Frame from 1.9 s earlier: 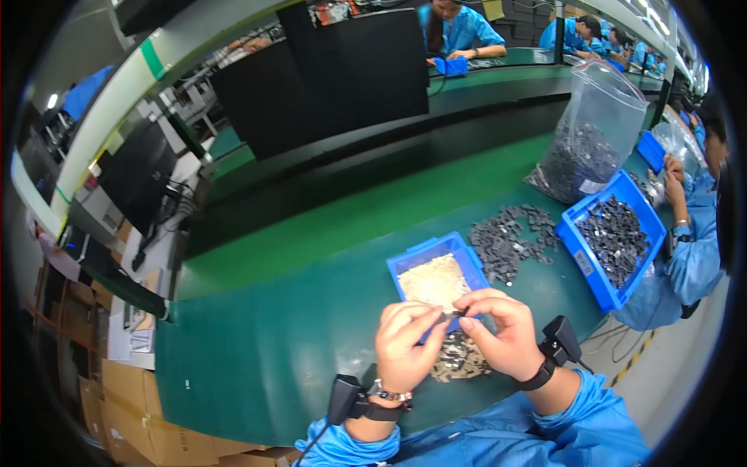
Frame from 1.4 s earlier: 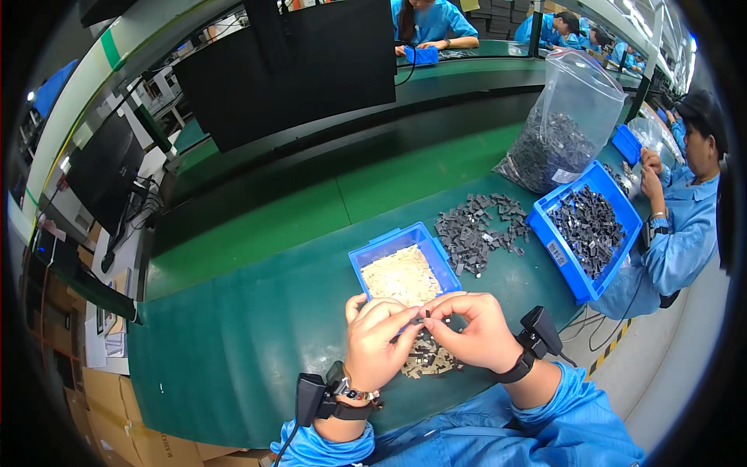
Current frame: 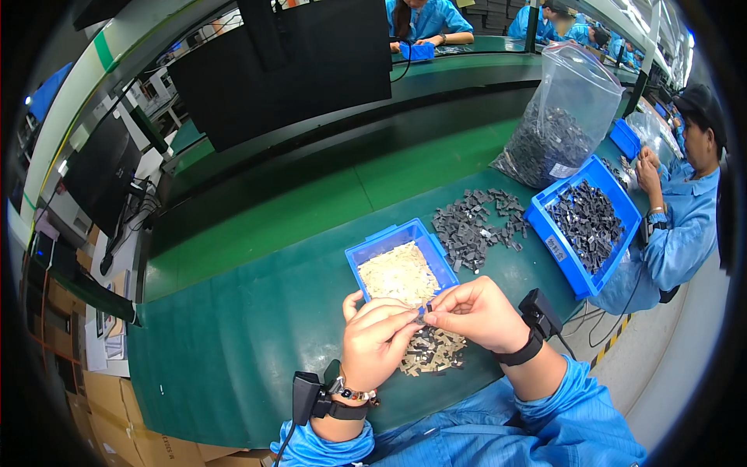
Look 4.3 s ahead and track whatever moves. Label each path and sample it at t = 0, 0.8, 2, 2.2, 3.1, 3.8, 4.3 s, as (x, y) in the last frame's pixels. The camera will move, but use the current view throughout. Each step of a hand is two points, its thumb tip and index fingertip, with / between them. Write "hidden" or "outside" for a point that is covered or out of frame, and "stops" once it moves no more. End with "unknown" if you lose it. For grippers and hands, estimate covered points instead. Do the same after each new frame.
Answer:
small black plastic part: (424, 313) (422, 325) (426, 343) (579, 232) hidden hidden hidden
small black adhesive flex strip: hidden hidden hidden hidden (466, 342) (421, 311) (406, 305)
left hand: (417, 326)/(416, 317) (418, 328)/(416, 324) (423, 339)/(406, 348) (420, 333)/(391, 342) (422, 329)/(406, 338) (417, 319)/(417, 311) (407, 314)/(408, 316)
right hand: (429, 320)/(428, 319) (432, 320)/(443, 315) (437, 344)/(439, 331) (573, 237)/(579, 222) (470, 348)/(466, 336) (431, 321)/(430, 315) (422, 314)/(411, 308)

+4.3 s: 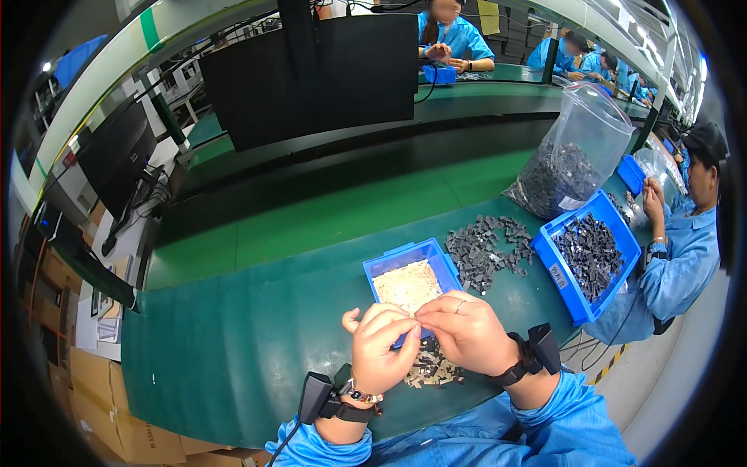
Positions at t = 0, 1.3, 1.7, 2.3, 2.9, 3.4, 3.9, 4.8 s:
small black adhesive flex strip: (417, 319) (418, 316) (419, 317) (436, 305) (422, 319) (425, 324) (426, 325) (435, 329)
small black plastic part: hidden hidden hidden hidden hidden hidden (459, 318) (441, 335)
left hand: (417, 327)/(418, 329) (411, 320)/(411, 319) (415, 322)/(418, 319) (404, 322)/(409, 315) (416, 325)/(417, 325) (416, 330)/(415, 331) (421, 336)/(423, 332) (427, 340)/(430, 328)
right hand: (431, 328)/(422, 321) (428, 320)/(426, 318) (428, 321)/(423, 319) (446, 310)/(443, 308) (439, 333)/(429, 325) (442, 325)/(439, 314) (460, 323)/(462, 322) (442, 343)/(464, 314)

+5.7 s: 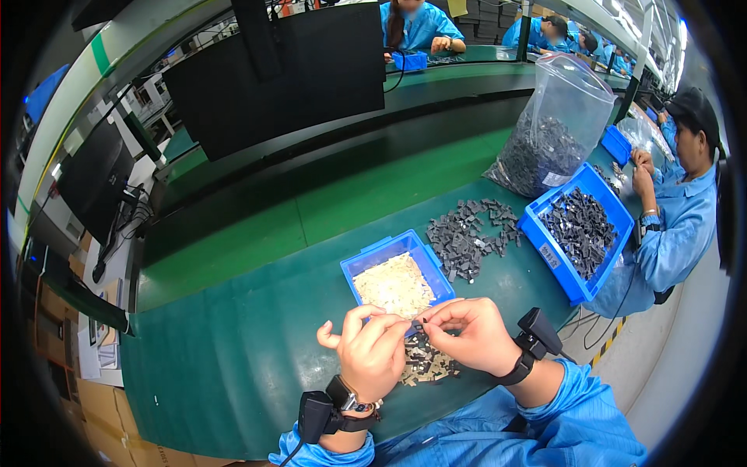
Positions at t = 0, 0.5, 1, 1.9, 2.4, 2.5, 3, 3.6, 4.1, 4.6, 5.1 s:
small black plastic part: (417, 328) (416, 327) (418, 325) (396, 330) (392, 326) (394, 331) (473, 296) (550, 250) hidden hidden hidden
left hand: (398, 330)/(407, 330) (399, 331)/(409, 330) (402, 333)/(410, 332) (383, 339)/(390, 334) (385, 329)/(393, 325) (386, 329)/(392, 325) (381, 326)/(379, 321) (395, 340)/(391, 330) (376, 317)/(380, 309) (387, 325)/(393, 319) (394, 327)/(401, 320)
right hand: (425, 330)/(422, 327) (423, 332)/(423, 327) (426, 331)/(425, 330) (403, 337)/(403, 333) (395, 329)/(401, 328) (402, 338)/(399, 329) (384, 339)/(384, 323) (549, 262)/(558, 246) (475, 343)/(469, 334) (461, 352)/(460, 344) (463, 342)/(458, 340)

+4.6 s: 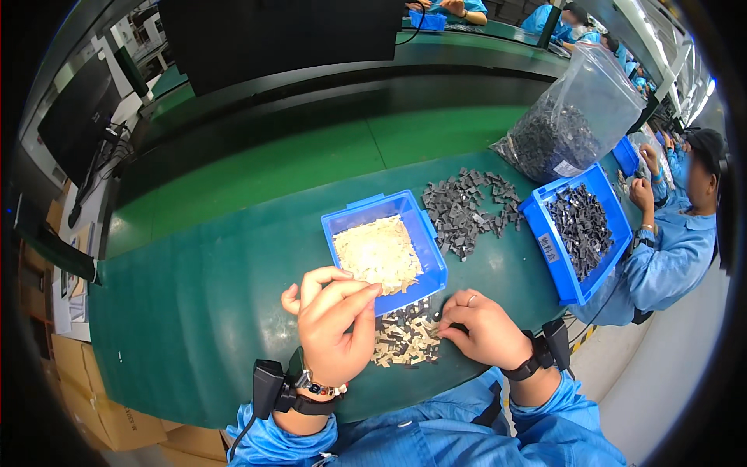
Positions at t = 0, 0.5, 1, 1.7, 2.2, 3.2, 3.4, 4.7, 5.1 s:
small black and amber flex strip: (435, 332) (442, 321) (395, 310) hidden hidden hidden (374, 287) hidden hidden
left hand: (369, 297)/(376, 291) (376, 299)/(385, 293) (392, 322)/(391, 318) (371, 295)/(373, 295) (364, 295)/(367, 295) (361, 299)/(361, 295) (369, 290)/(363, 285) (368, 297)/(371, 288) (370, 300)/(370, 294)
right hand: (443, 335)/(443, 326) (447, 325)/(443, 321) (404, 319)/(400, 310) (385, 300)/(382, 295) (386, 307)/(374, 292) (377, 300)/(369, 293) (384, 293)/(385, 291) (379, 306)/(374, 295) (382, 308)/(377, 297)

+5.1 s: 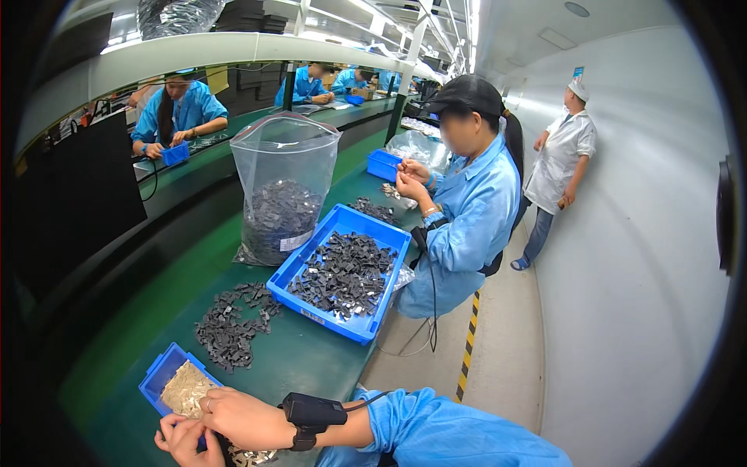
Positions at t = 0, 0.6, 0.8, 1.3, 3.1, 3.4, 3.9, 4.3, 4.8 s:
small black and amber flex strip: hidden hidden (206, 422) hidden (217, 424) (224, 432) (211, 418) stops
small black plastic part: hidden hidden hidden hidden hidden hidden hidden (247, 324) (214, 422)
left hand: (207, 429)/(204, 426) (207, 433)/(202, 426) (214, 432)/(210, 426) (208, 427)/(205, 425) (209, 428)/(218, 425) (238, 437)/(227, 429) (222, 429)/(206, 416) (218, 428)/(208, 420) (226, 433)/(219, 427)
right hand: (224, 431)/(215, 425) (224, 431)/(215, 425) (225, 429)/(215, 423) (237, 418)/(225, 411) (227, 428)/(217, 417) (231, 429)/(223, 425) (263, 339)/(246, 323) (264, 334)/(244, 320) (233, 429)/(201, 413)

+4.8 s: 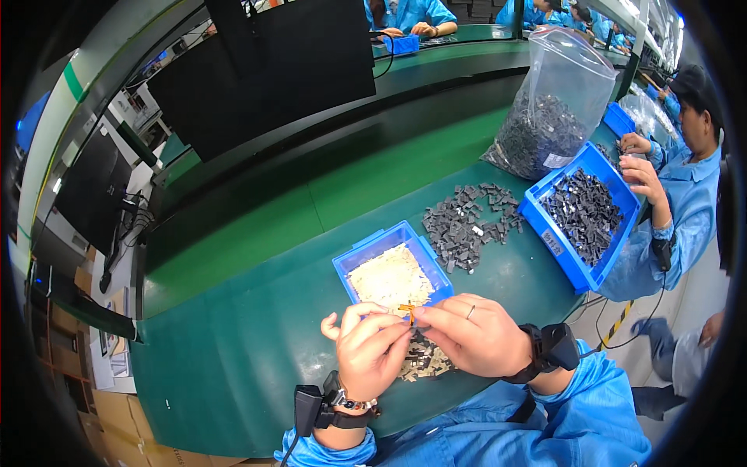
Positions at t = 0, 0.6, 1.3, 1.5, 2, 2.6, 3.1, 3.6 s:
small black and amber flex strip: (409, 313) (410, 325) (412, 325) (412, 325) (417, 329) hidden hidden hidden
small black plastic part: (417, 323) (414, 328) (413, 328) (413, 327) (413, 335) (406, 340) (416, 340) (536, 267)
left hand: (408, 334)/(406, 327) (396, 330)/(403, 329) (396, 330)/(405, 328) (395, 330)/(404, 329) (397, 337)/(403, 333) (401, 336)/(402, 338) stops
right hand: (431, 335)/(413, 310) (425, 334)/(422, 329) (421, 331)/(418, 327) (420, 333)/(417, 327) (423, 334)/(419, 335) (419, 352)/(406, 341) (425, 351)/(418, 342) (524, 275)/(528, 270)

